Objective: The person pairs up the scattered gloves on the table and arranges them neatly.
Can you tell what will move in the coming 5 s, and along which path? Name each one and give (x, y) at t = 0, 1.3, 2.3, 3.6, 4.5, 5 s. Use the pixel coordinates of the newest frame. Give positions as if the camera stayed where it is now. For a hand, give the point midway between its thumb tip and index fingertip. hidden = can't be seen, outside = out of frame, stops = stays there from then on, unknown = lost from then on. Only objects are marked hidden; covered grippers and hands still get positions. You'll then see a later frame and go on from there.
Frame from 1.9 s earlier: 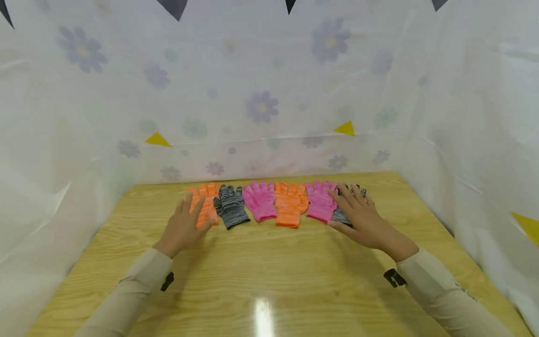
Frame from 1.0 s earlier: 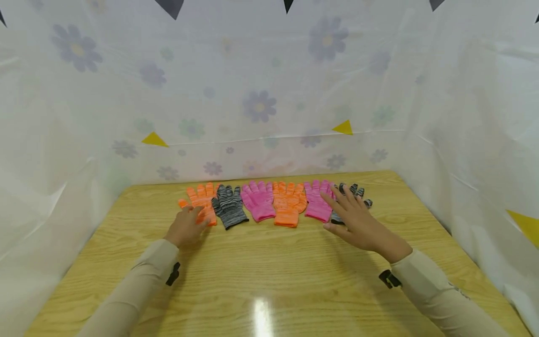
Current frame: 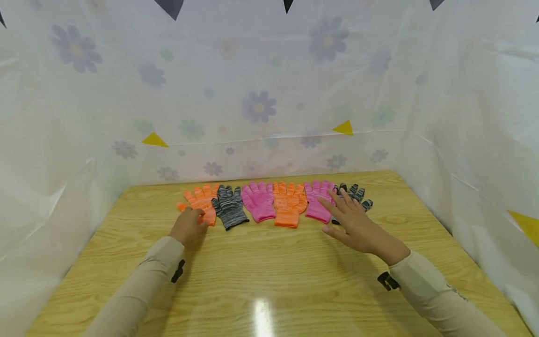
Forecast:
orange knit glove: (202, 204) (195, 201) (189, 196) (198, 194) (217, 223) (228, 246)
left hand: (208, 219) (190, 209) (184, 197) (193, 196) (211, 227) (220, 253)

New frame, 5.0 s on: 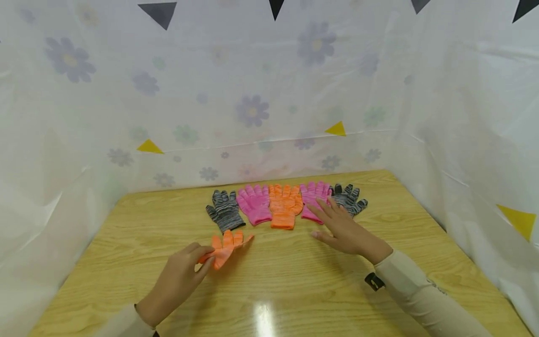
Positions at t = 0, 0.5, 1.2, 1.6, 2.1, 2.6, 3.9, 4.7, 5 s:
orange knit glove: (224, 250) (231, 266) stops
left hand: (217, 257) (229, 277) (235, 280) (234, 278) (233, 284) (231, 286) (229, 291) stops

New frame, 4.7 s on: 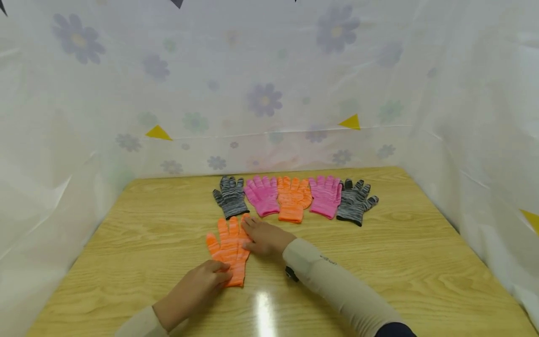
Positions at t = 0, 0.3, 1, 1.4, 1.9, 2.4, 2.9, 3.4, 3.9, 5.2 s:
right hand: (244, 233) (240, 236) (230, 242) (225, 243) (217, 251) (232, 242) (238, 240) (246, 236) (246, 235) (294, 217)

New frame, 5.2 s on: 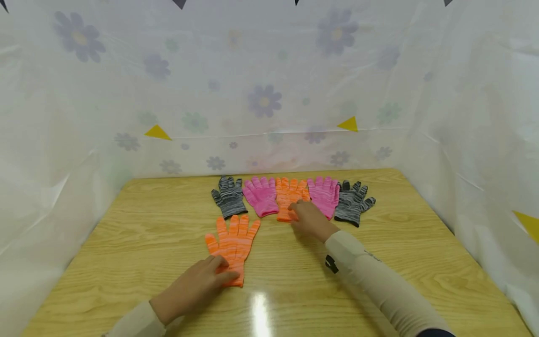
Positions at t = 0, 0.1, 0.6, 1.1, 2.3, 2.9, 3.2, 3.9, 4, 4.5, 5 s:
orange knit glove: (291, 198) (291, 198) (291, 198) (291, 198) (290, 191) (295, 194) (298, 195) (285, 243) stops
right hand: (292, 217) (293, 220) (295, 219) (296, 218) (298, 207) (305, 191) (310, 191) (296, 272) (296, 275) (292, 268) (281, 256)

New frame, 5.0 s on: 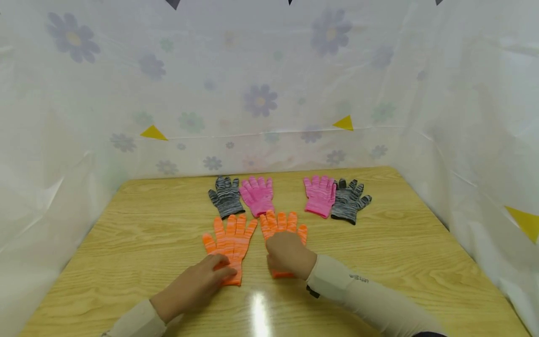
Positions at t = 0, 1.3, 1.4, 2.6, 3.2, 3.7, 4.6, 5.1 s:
right hand: (278, 255) (281, 247) (280, 246) (302, 260) (286, 249) (282, 250) (283, 244) (274, 252)

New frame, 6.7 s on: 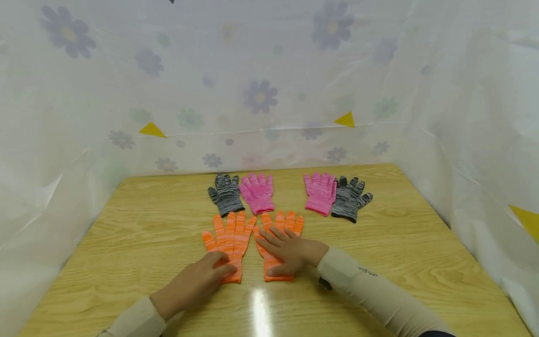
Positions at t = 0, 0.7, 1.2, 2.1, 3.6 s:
right hand: (263, 255) (260, 248) (273, 252) (283, 254) (288, 282)

